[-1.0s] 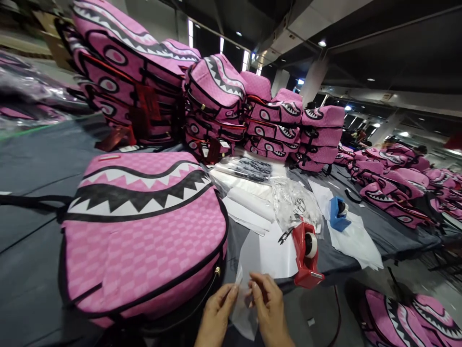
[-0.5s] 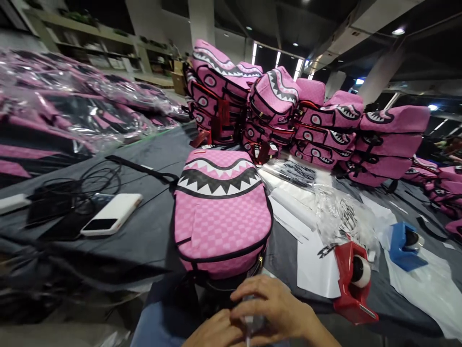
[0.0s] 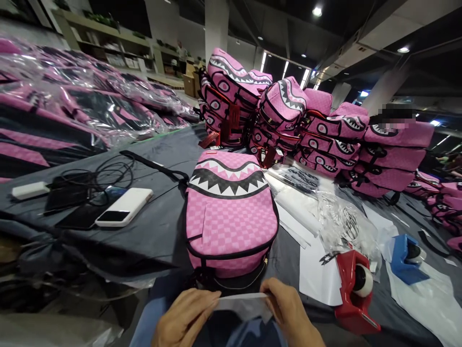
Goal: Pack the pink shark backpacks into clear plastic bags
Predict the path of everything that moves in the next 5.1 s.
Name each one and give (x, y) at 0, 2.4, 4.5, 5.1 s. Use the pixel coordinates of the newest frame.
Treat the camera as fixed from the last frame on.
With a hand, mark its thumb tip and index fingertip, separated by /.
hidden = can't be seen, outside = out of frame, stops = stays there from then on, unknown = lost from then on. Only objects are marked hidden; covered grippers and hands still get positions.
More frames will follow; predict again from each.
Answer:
pink shark backpack: (231, 214) (231, 214) (224, 200) (225, 203)
white tissue paper sheet: (242, 310) (241, 283) (234, 257) (235, 264)
right hand: (262, 295)/(261, 300) (258, 275)/(260, 279) (257, 243)/(257, 253) (251, 257)/(250, 264)

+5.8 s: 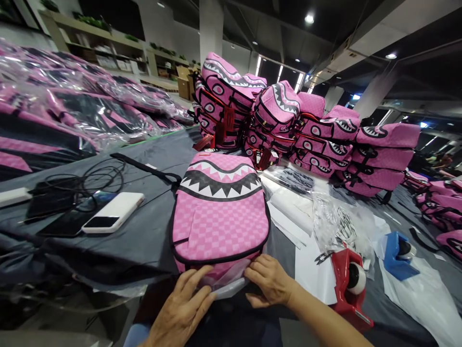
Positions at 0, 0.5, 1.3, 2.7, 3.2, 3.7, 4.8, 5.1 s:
pink shark backpack: (220, 217) (220, 215) (218, 210) (209, 213) (209, 210) (209, 213) (224, 216) (227, 215)
white tissue paper sheet: (228, 282) (229, 285) (231, 283) (239, 284) (242, 280) (243, 278) (221, 289) (223, 288)
left hand: (207, 292)/(213, 292) (213, 287)/(216, 271) (220, 279)/(220, 288) (231, 283)/(235, 278) (243, 296)/(225, 307) (243, 290)/(222, 304) (195, 284)/(191, 279) (200, 283)/(200, 279)
right hand: (244, 296)/(241, 278) (241, 272)/(244, 273) (242, 278)/(244, 273) (251, 266)/(255, 266) (261, 255)/(255, 263) (258, 257)/(256, 257) (236, 289)/(242, 287) (237, 287)/(242, 285)

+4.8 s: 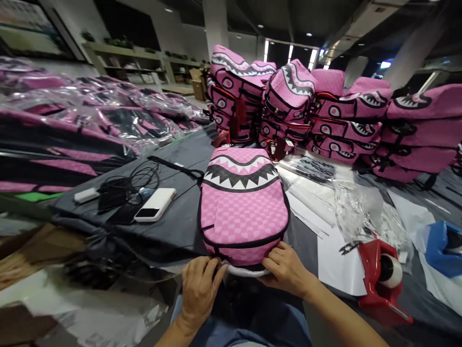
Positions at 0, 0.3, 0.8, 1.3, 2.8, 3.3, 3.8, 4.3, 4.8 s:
white tissue paper sheet: (245, 272) (247, 271) (242, 271) (263, 273) hidden hidden hidden (275, 251) (276, 245)
left hand: (222, 266)/(219, 261) (226, 266)/(226, 262) (213, 263)/(221, 264) (259, 260)/(269, 256) unknown
right hand: (259, 272)/(265, 271) (260, 271)/(265, 269) (252, 280)/(263, 268) (264, 278)/(261, 258) (410, 309)/(401, 305) (397, 293)/(390, 304) (367, 314)/(356, 323) (278, 260)/(274, 266) (266, 255)/(266, 257)

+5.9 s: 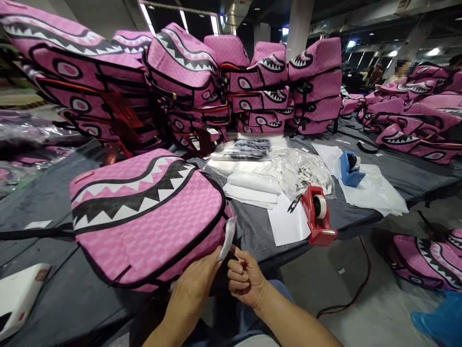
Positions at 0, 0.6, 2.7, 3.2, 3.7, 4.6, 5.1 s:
pink shark backpack: (150, 220) (155, 219) hidden (132, 233) stops
white tissue paper sheet: (227, 239) (229, 240) hidden (130, 318) stops
white tissue paper sheet: (288, 221) (288, 221) (281, 225) (252, 280) (238, 269) (191, 305) (172, 304)
left hand: (215, 269)/(225, 248) (222, 262)/(219, 257) unknown
right hand: (238, 253)/(229, 251) (245, 246)/(238, 243) (283, 217)/(285, 222) (252, 281)/(255, 263) (253, 239)/(255, 247) (196, 279)/(219, 276) (184, 279)/(199, 272)

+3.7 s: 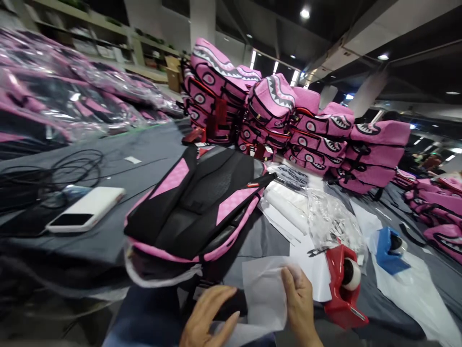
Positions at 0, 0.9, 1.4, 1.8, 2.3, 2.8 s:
white tissue paper sheet: (264, 294) (214, 304) (197, 291) (193, 290) (206, 282) (168, 297)
right hand: (280, 270)/(273, 279) (218, 279)/(230, 288) (205, 271)/(216, 272) (207, 272)/(213, 271) (220, 255)/(218, 259) (189, 272)/(191, 275)

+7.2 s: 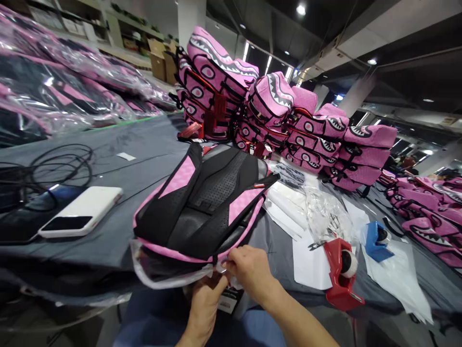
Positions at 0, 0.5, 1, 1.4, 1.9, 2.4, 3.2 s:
white tissue paper sheet: (230, 277) (227, 281) (229, 290) (234, 298) (221, 276) (230, 275) (228, 274)
left hand: (230, 272)/(223, 267) (221, 267)/(219, 267) (220, 265)/(214, 258) (201, 295)/(192, 288) (200, 287)/(203, 279) (194, 288)/(203, 283) (199, 291)/(209, 285)
right hand: (223, 264)/(229, 264) (230, 265)/(223, 269) (224, 267)/(226, 281) (223, 267)/(216, 278) (207, 297)/(209, 278) (216, 280)/(207, 286) (223, 275)/(215, 278)

